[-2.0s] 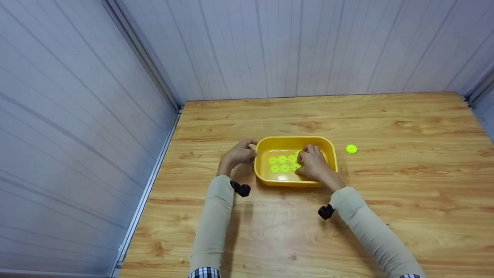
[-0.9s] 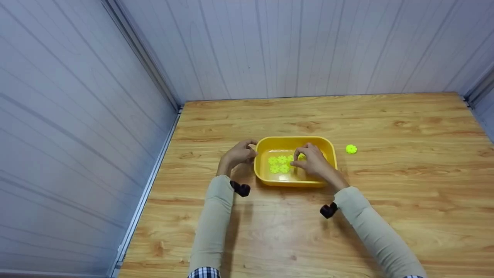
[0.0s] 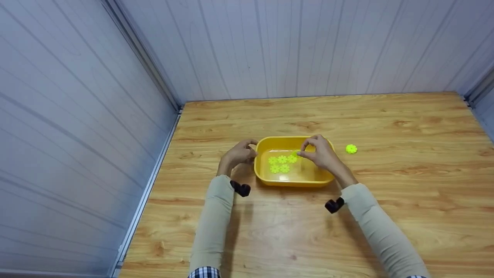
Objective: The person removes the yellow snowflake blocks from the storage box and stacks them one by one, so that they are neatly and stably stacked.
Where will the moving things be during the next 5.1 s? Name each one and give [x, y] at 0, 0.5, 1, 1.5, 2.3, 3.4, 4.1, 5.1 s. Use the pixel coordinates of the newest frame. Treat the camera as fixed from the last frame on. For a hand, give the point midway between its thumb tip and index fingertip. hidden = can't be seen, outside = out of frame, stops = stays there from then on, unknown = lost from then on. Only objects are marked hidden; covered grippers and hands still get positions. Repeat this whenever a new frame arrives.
yellow snowflake block: [296, 154] [306, 147] [318, 140] [332, 139] [351, 145] stops
right hand: [298, 152] [308, 144] [321, 138] [335, 137] [352, 142] [355, 146] [357, 144] [339, 131]

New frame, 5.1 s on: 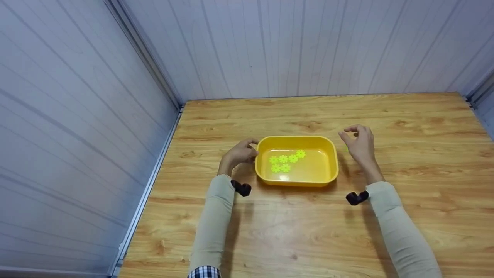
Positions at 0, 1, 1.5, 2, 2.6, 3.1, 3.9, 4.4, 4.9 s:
right hand: [340, 130] [311, 134] [302, 141] [299, 147] [298, 152] [301, 157] [299, 157] [299, 148] [304, 142]

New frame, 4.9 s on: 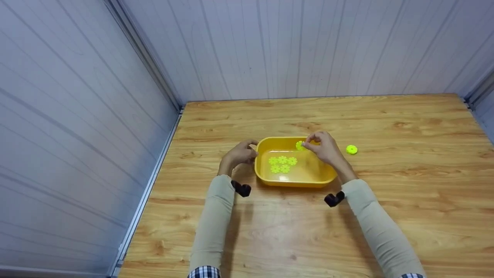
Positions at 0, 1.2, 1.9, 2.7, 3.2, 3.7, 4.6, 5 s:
yellow snowflake block: [300, 145] [332, 135] [348, 141] [352, 147] stops
right hand: [303, 143] [335, 133] [350, 139] [354, 146] [355, 147] [356, 146] [344, 132] [331, 131]

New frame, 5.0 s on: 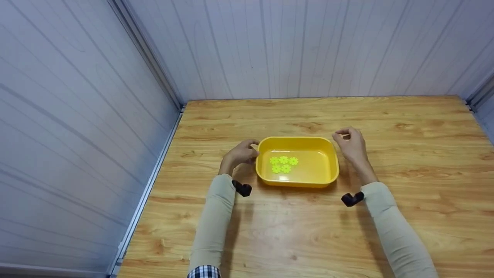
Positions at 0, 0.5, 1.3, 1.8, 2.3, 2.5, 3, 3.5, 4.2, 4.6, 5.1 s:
yellow snowflake block: [293, 161] [293, 161] [293, 161] [293, 161] [293, 161] [293, 161] [293, 160] [292, 161] [295, 152] [302, 147] [315, 141]
right hand: [333, 132] [317, 134] [299, 144] [294, 150] [291, 158] [291, 160] [293, 161] [292, 156] [297, 148] [304, 143] [318, 137]

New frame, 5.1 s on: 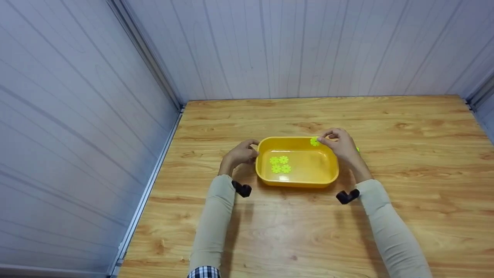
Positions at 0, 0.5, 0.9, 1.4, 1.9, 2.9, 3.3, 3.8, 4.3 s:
yellow snowflake block: [315, 141] [326, 139] [336, 140] [352, 146] stops
right hand: [318, 137] [329, 135] [340, 136] [354, 141] [356, 145] [357, 146] [358, 142] [351, 134] [336, 130]

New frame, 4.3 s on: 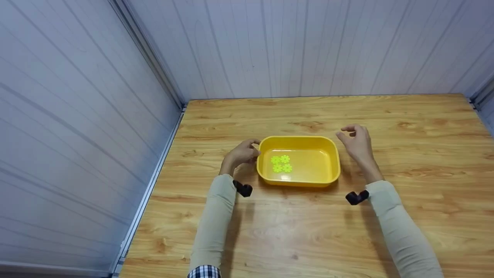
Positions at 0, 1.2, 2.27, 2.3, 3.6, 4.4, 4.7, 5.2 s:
yellow snowflake block: [287, 168] [287, 168] [287, 168] [287, 168] [286, 168] [293, 155] [300, 148] [314, 141]
right hand: [338, 130] [301, 144] [285, 166] [285, 166] [285, 164] [295, 151] [302, 145] [318, 138]

